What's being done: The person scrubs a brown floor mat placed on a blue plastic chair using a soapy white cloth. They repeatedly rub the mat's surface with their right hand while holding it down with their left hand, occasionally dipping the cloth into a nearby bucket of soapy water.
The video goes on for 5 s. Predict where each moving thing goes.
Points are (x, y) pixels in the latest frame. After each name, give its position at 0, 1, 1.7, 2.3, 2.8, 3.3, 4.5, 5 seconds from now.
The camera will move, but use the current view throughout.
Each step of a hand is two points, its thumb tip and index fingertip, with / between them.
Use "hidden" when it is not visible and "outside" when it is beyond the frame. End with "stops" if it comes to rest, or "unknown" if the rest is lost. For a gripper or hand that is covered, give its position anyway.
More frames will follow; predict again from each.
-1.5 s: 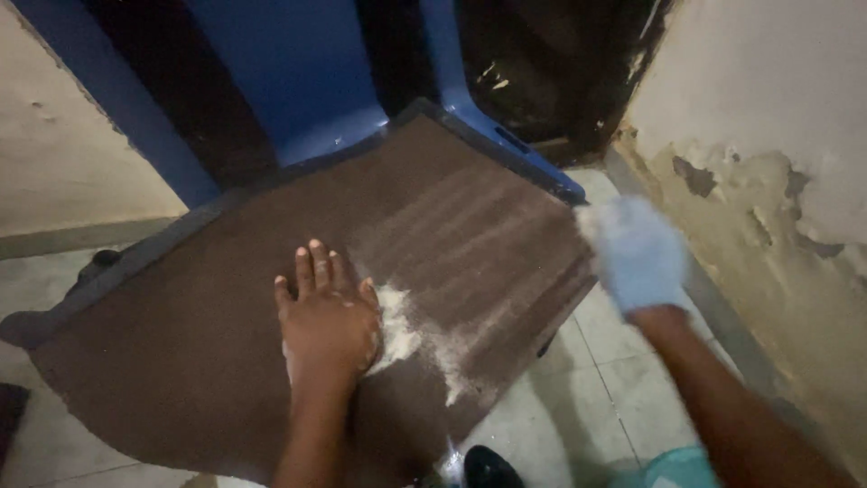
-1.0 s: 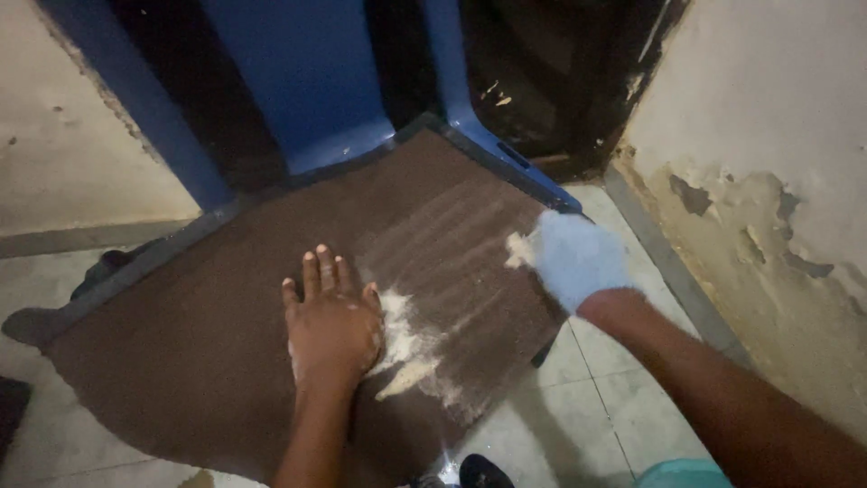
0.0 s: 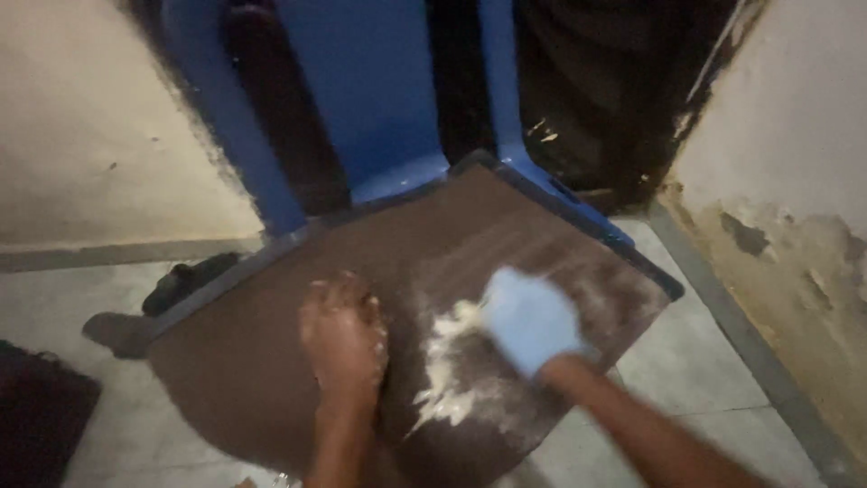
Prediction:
white mesh scrubbing cloth: (477, 319) (520, 240) (377, 323) (418, 273) (403, 319) (419, 382) (474, 268) (484, 280)
left hand: (374, 299)/(359, 281) (349, 312)/(318, 288) (357, 307)/(332, 286) (353, 303)/(328, 282) (345, 306)/(317, 285) (355, 308)/(323, 284) (344, 303)/(321, 285) (345, 307)/(320, 287)
right hand: (480, 308)/(502, 302) (508, 226)/(527, 235) (381, 320)/(387, 322) (417, 276)/(431, 280) (409, 326)/(420, 325) (427, 393)/(428, 386) (471, 284)/(488, 285) (474, 277)/(482, 281)

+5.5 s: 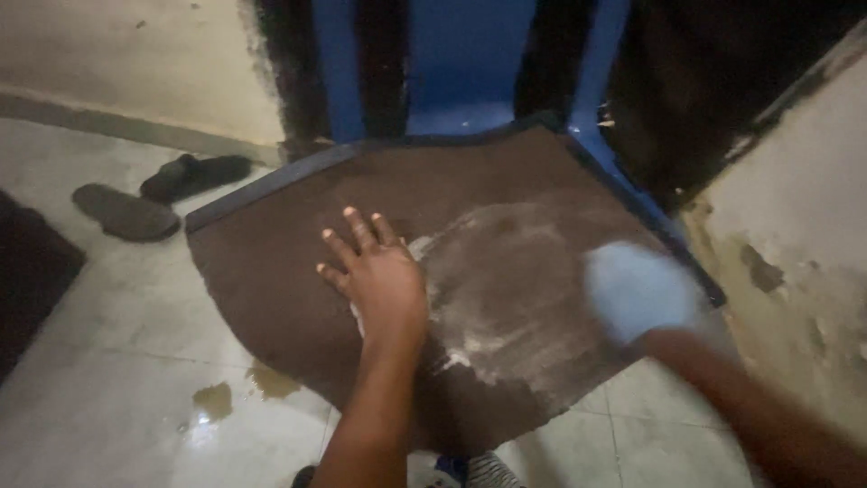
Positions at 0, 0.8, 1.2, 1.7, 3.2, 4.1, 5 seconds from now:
white mesh scrubbing cloth: (599, 278) (615, 294) (530, 347) (606, 344) (617, 274) (534, 243) (505, 223)
right hand: (595, 282)/(599, 294) (571, 324)/(580, 315) (537, 365)/(540, 365) (627, 349)/(631, 345) (620, 265)/(623, 243) (548, 256)/(549, 256) (531, 247)/(530, 244)

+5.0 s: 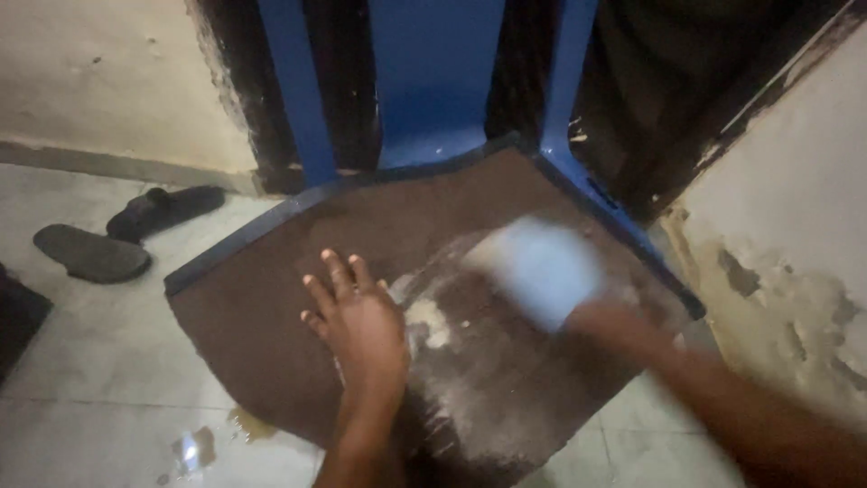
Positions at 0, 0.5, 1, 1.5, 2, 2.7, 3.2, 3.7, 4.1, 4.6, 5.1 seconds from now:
white mesh scrubbing cloth: (490, 255) (505, 222) (541, 211) (525, 206) (490, 214) (459, 289) (509, 295) (559, 300) (615, 293) (437, 306) (431, 275)
left hand: (384, 287)/(354, 256) (382, 286)/(350, 256) (378, 281)/(332, 251) (374, 283)/(332, 250) (376, 282)/(335, 252) (379, 287)/(352, 249) (402, 293)/(346, 249) (397, 294)/(339, 249) (398, 289)/(344, 245) (388, 283)/(347, 248) (410, 246)/(417, 234)
right hand: (517, 279)/(516, 276) (518, 233)/(525, 240) (509, 224)/(513, 234) (502, 216)/(510, 221) (487, 212)/(498, 223) (476, 302)/(474, 303) (520, 323)/(532, 327) (550, 308)/(563, 305) (536, 290)/(543, 292) (439, 262)/(418, 263) (442, 228)/(417, 219)

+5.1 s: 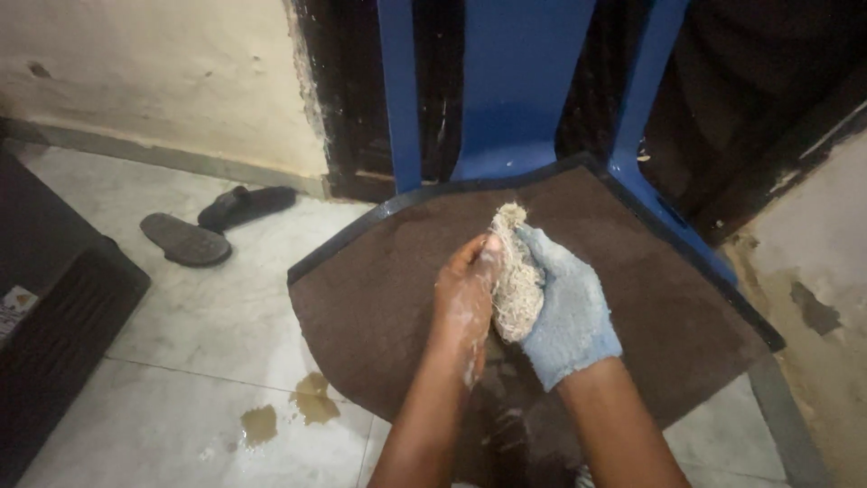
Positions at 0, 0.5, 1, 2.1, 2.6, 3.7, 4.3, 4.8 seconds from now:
white mesh scrubbing cloth: (515, 275) (486, 283) (500, 270) (515, 260) (497, 242) (592, 287) (623, 346) (628, 348)
left hand: (495, 248)/(499, 239) (480, 239)/(457, 224) (455, 266)/(451, 241) (458, 245)/(440, 207) (477, 241)/(478, 213) (570, 333)/(558, 284) (563, 321)/(542, 270) (561, 314)/(546, 268)
right hand: (534, 232)/(510, 223) (499, 266)/(481, 243) (548, 249)/(534, 229) (592, 227)/(584, 209) (489, 236)/(505, 209) (591, 306)/(584, 275) (642, 379)/(606, 340) (644, 335)/(633, 295)

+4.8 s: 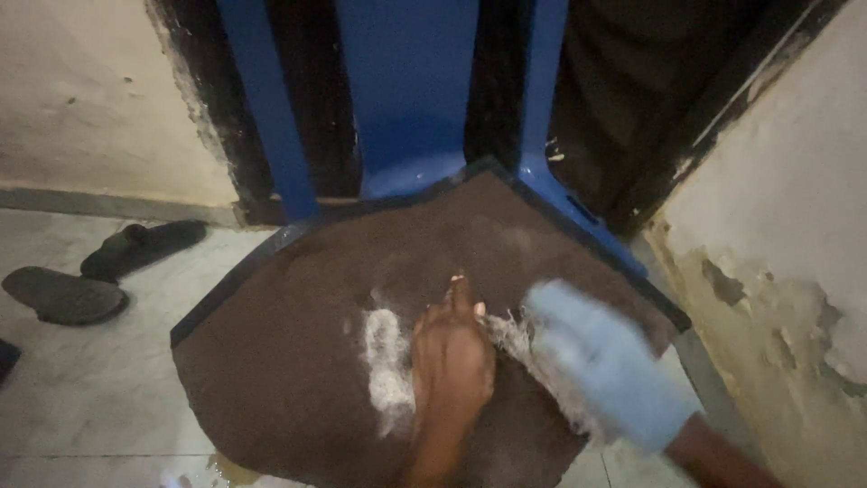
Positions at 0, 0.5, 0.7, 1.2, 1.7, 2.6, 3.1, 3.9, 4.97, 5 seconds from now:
white mesh scrubbing cloth: (535, 355) (514, 334) (512, 330) (511, 329) (503, 324) (508, 324) (512, 318) (518, 307) stops
left hand: (472, 326)/(452, 278) (474, 326)/(460, 293) (484, 327)/(461, 299) (470, 279)/(432, 249) (480, 324)/(441, 293) (494, 328)/(465, 288) (533, 328)/(502, 285) (431, 318)/(397, 286) stops
right hand: (548, 341)/(537, 299) (534, 349)/(519, 307) (528, 348)/(517, 308) (526, 344)/(517, 307) (525, 341)/(515, 306) (525, 340)/(520, 307) (527, 337)/(518, 302) (522, 313)/(524, 290) (522, 321)/(529, 302) (522, 319)/(529, 301)

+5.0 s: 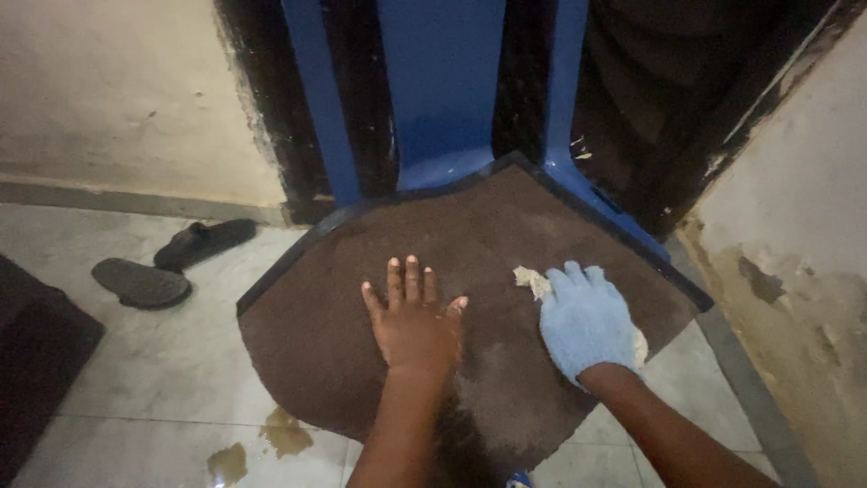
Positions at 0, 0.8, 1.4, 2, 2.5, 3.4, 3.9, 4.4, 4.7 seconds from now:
white mesh scrubbing cloth: (542, 289) (540, 288) (541, 290) (539, 293) (543, 287) (560, 301) (542, 303) (565, 247) (595, 262)
left hand: (459, 300)/(426, 268) (335, 229)/(397, 198) (341, 226)/(352, 211) (360, 242)/(374, 238) (456, 289)/(431, 260) (479, 298)/(440, 265) stops
right hand: (548, 297)/(554, 281) (549, 295)/(552, 282) (549, 301)/(552, 285) (549, 298)/(554, 278) (553, 294)/(558, 285) (594, 328)/(583, 307) (535, 323)/(541, 324) (566, 221)/(563, 220) (617, 230)/(607, 221)

